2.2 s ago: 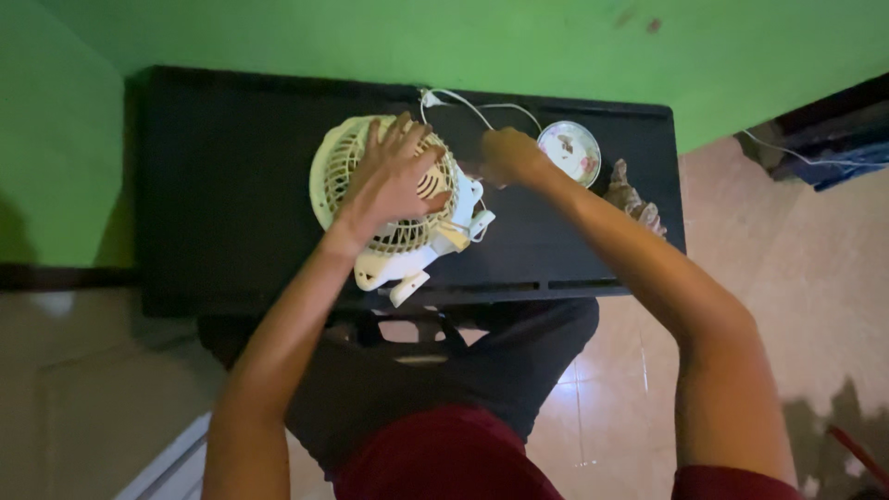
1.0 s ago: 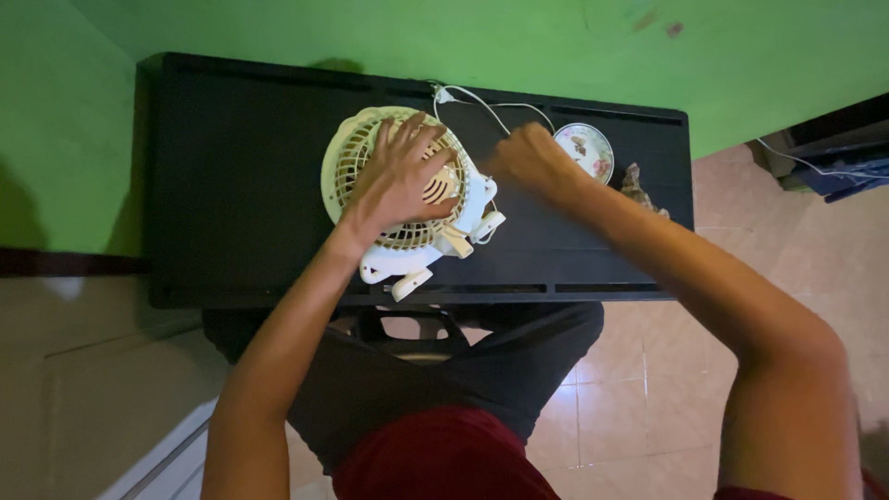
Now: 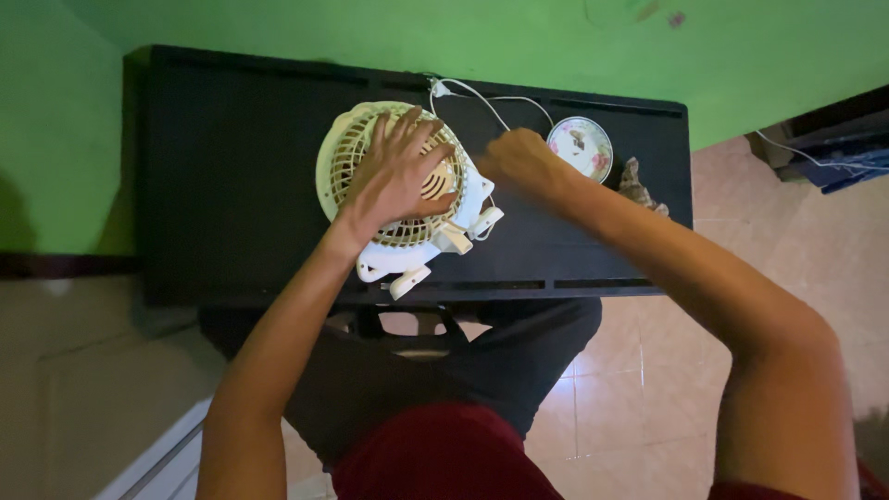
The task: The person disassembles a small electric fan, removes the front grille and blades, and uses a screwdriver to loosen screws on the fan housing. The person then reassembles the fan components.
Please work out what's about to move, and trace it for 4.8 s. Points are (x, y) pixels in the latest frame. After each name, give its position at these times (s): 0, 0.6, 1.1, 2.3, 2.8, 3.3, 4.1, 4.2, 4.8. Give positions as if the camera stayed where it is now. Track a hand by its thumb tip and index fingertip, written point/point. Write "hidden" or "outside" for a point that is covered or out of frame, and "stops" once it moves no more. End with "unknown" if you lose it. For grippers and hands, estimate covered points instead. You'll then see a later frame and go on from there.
thin metal screwdriver: hidden hidden (530, 154) (525, 166) (520, 168) (497, 172) stops
right hand: (495, 171)/(498, 170) (496, 185)/(499, 179) (544, 157)/(547, 164) (536, 170)/(540, 167) (536, 171)/(537, 171) (519, 167)/(513, 171) (512, 160)/(503, 162) (508, 162)/(500, 159) (504, 164)/(503, 158)

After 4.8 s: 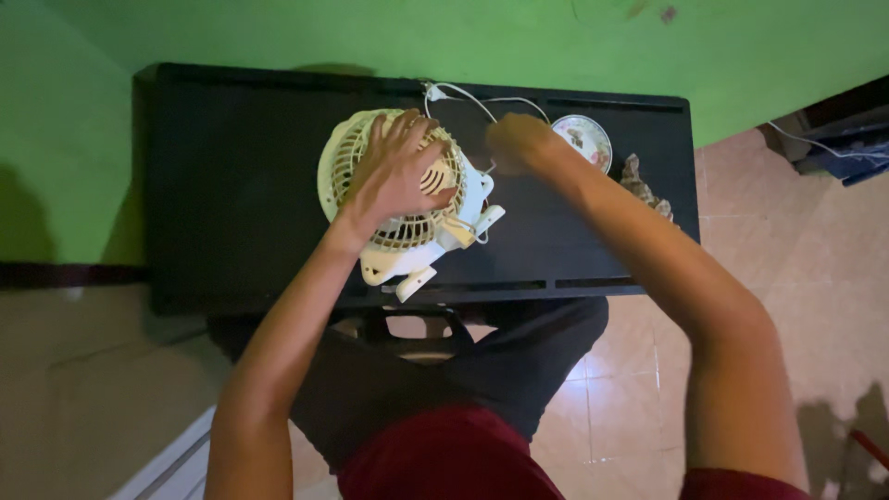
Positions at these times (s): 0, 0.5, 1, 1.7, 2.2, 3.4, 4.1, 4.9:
thin metal screwdriver: (493, 168) (497, 165) (493, 167) (500, 167) hidden (592, 181) (596, 148) (598, 185)
left hand: (454, 199)/(444, 143) (453, 197)/(444, 143) (454, 200)/(445, 143) (455, 199)/(445, 144) (452, 198)/(443, 146) (441, 158)/(407, 116) (444, 143)/(396, 112) (427, 164)/(407, 124)
right hand: (503, 164)/(502, 158) (509, 165)/(507, 160) (502, 162)/(495, 166) (508, 169)/(512, 162) (501, 179)/(503, 173) (573, 175)/(575, 176) (590, 153)/(596, 155) (586, 199)/(581, 200)

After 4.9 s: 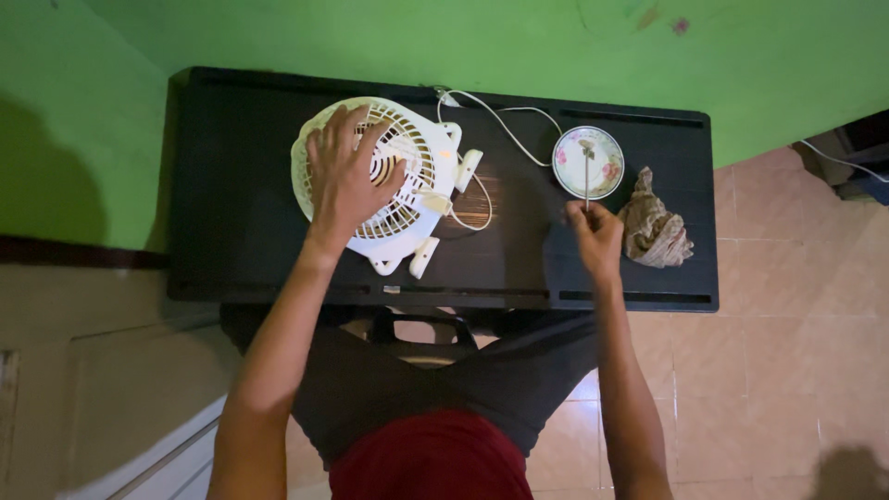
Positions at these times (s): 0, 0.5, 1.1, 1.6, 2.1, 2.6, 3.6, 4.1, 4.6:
small white electric fan: (378, 182) (368, 170) (371, 167) (367, 163) (375, 158) (364, 145) (362, 151) stops
thin metal screwdriver: (586, 194) (583, 200) (520, 204) (457, 189) (458, 204) (459, 193) (470, 179) (474, 180) (493, 176)
left hand: (402, 165)/(382, 124) (402, 147)/(355, 114) (398, 174)/(340, 133) (400, 170)/(346, 126) (414, 190)/(348, 146) (416, 208)/(358, 154) (417, 218)/(376, 163) (419, 220)/(377, 167) (419, 222)/(376, 170)
right hand: (572, 208)/(569, 209) (568, 215)/(564, 216) (509, 221)/(504, 220) (446, 199)/(444, 202) (442, 219)/(442, 221) (445, 209)/(451, 207) (451, 202)/(459, 194) (453, 202)/(462, 197) (473, 196)/(473, 189)

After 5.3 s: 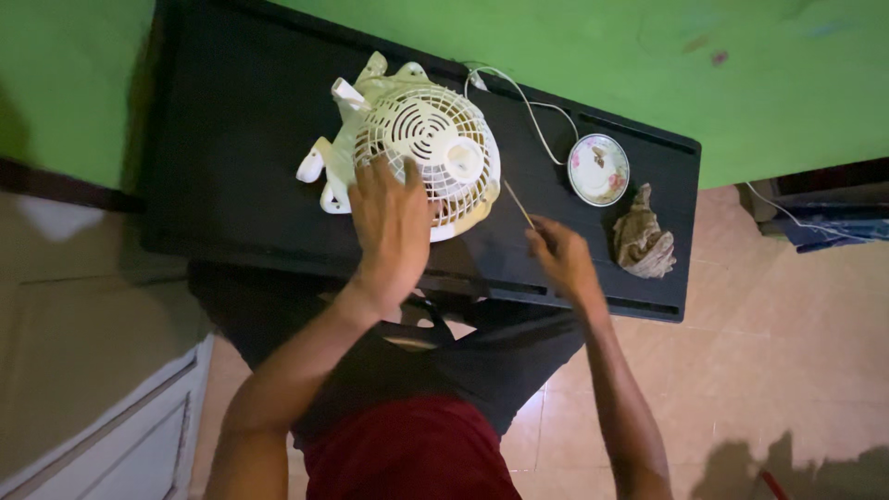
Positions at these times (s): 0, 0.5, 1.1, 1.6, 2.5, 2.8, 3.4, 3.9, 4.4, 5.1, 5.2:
thin metal screwdriver: (525, 215) (531, 214) (517, 215) (512, 213) (503, 210) stops
left hand: (436, 200)/(412, 148) (484, 199)/(495, 142) (491, 205)/(499, 146) (493, 200)/(501, 145) (492, 199)/(505, 143) (495, 199)/(508, 140) (479, 189)/(505, 145) (496, 205)/(506, 145) stops
right hand: (528, 233)/(529, 218) (547, 223)/(548, 223) (544, 226)/(541, 226) (534, 224)/(536, 227) (524, 217)/(527, 223) (522, 212)/(524, 217) (521, 190)/(521, 195) (528, 191)/(533, 195) (533, 199)/(534, 205) (528, 196)/(534, 202) (525, 197)/(522, 196)

